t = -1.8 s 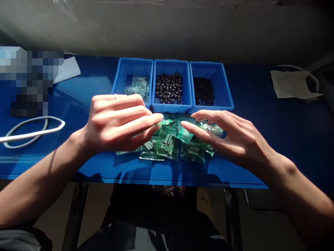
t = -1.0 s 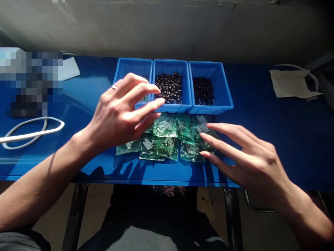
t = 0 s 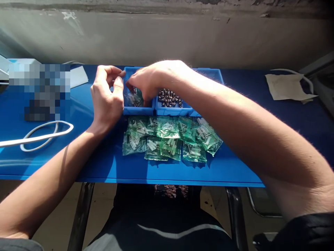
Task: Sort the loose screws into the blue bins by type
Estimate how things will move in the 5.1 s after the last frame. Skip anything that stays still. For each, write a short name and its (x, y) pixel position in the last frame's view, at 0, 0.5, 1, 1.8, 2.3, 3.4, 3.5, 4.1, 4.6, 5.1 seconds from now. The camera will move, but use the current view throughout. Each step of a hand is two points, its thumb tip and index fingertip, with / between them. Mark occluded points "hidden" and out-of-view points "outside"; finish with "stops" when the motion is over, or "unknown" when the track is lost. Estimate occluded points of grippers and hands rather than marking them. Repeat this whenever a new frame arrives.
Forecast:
bunch of green plastic packets: (135, 96) (126, 71) (188, 83) (210, 156) (186, 131) (194, 144) stops
handful of dark metal screws: (170, 98) (170, 98) (170, 98) (170, 98) (170, 98) (170, 98) (168, 94) (165, 95) (179, 93) (175, 105)
right hand: (137, 95)/(144, 93) (130, 84)/(135, 71) (166, 100)/(173, 93) (204, 147)/(197, 155) (178, 141)/(177, 128) (168, 99)/(171, 96) (158, 93)/(170, 90) (167, 103)/(170, 102) (168, 100)/(174, 98) (166, 127)/(170, 142)

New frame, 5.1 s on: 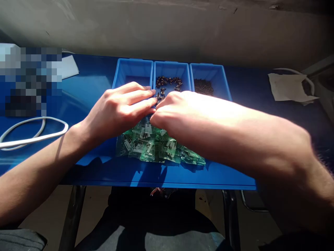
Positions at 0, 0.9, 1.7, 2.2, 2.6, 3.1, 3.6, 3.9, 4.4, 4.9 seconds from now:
handful of dark metal screws: (174, 102) (168, 121) stops
handful of dark metal screws: hidden hidden hidden (179, 74) (169, 105) (174, 112) (180, 127) stops
right hand: (163, 128)/(167, 145) (160, 93)/(162, 96) (154, 100)/(166, 108) (166, 60)/(172, 76) (154, 120)/(168, 120) (175, 113)/(176, 117) (179, 86)/(178, 97) (169, 92)/(171, 95) (159, 104)/(165, 108) (154, 102)/(165, 109)

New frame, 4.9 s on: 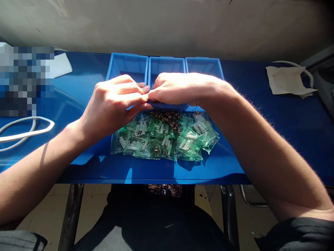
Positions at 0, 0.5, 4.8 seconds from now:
left hand: (148, 102)/(146, 104) (144, 100)/(148, 101) (141, 106)/(142, 110)
right hand: (149, 98)/(160, 105) (158, 92)/(165, 98) unknown

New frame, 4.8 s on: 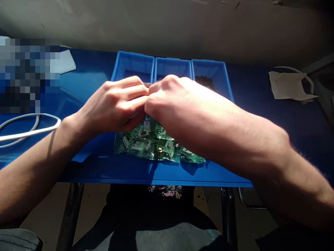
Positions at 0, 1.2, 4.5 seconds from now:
left hand: (147, 106)/(147, 110) (150, 105)/(154, 101) (154, 104)/(154, 104)

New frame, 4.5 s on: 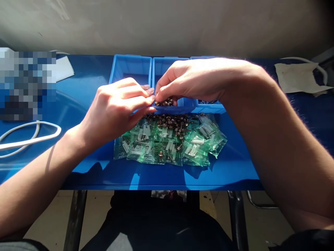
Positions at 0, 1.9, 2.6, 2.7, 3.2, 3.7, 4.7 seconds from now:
handful of dark metal screws: (166, 102) (177, 120) stops
left hand: (153, 107)/(153, 107) (153, 108)/(158, 104) (154, 108)/(157, 106) (155, 110)/(159, 106) (152, 110)/(162, 104) (153, 111)/(159, 103) (151, 109)/(161, 108)
right hand: (159, 99)/(167, 105) (174, 89)/(171, 97) (198, 60)/(183, 71) (196, 89)/(187, 93) (201, 90)/(197, 84) (196, 108)/(194, 91) (194, 100)/(196, 96)

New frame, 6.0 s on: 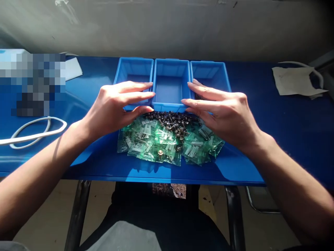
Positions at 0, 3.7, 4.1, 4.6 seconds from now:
pinch of thin black screws: hidden (201, 89) (200, 87) (178, 107)
left hand: (148, 109)/(154, 96) (147, 106)/(155, 98) (146, 103)/(153, 98) (143, 99)/(154, 93)
right hand: (188, 109)/(178, 105) (193, 100)/(194, 95) (201, 94)/(196, 96) (187, 103)/(185, 106)

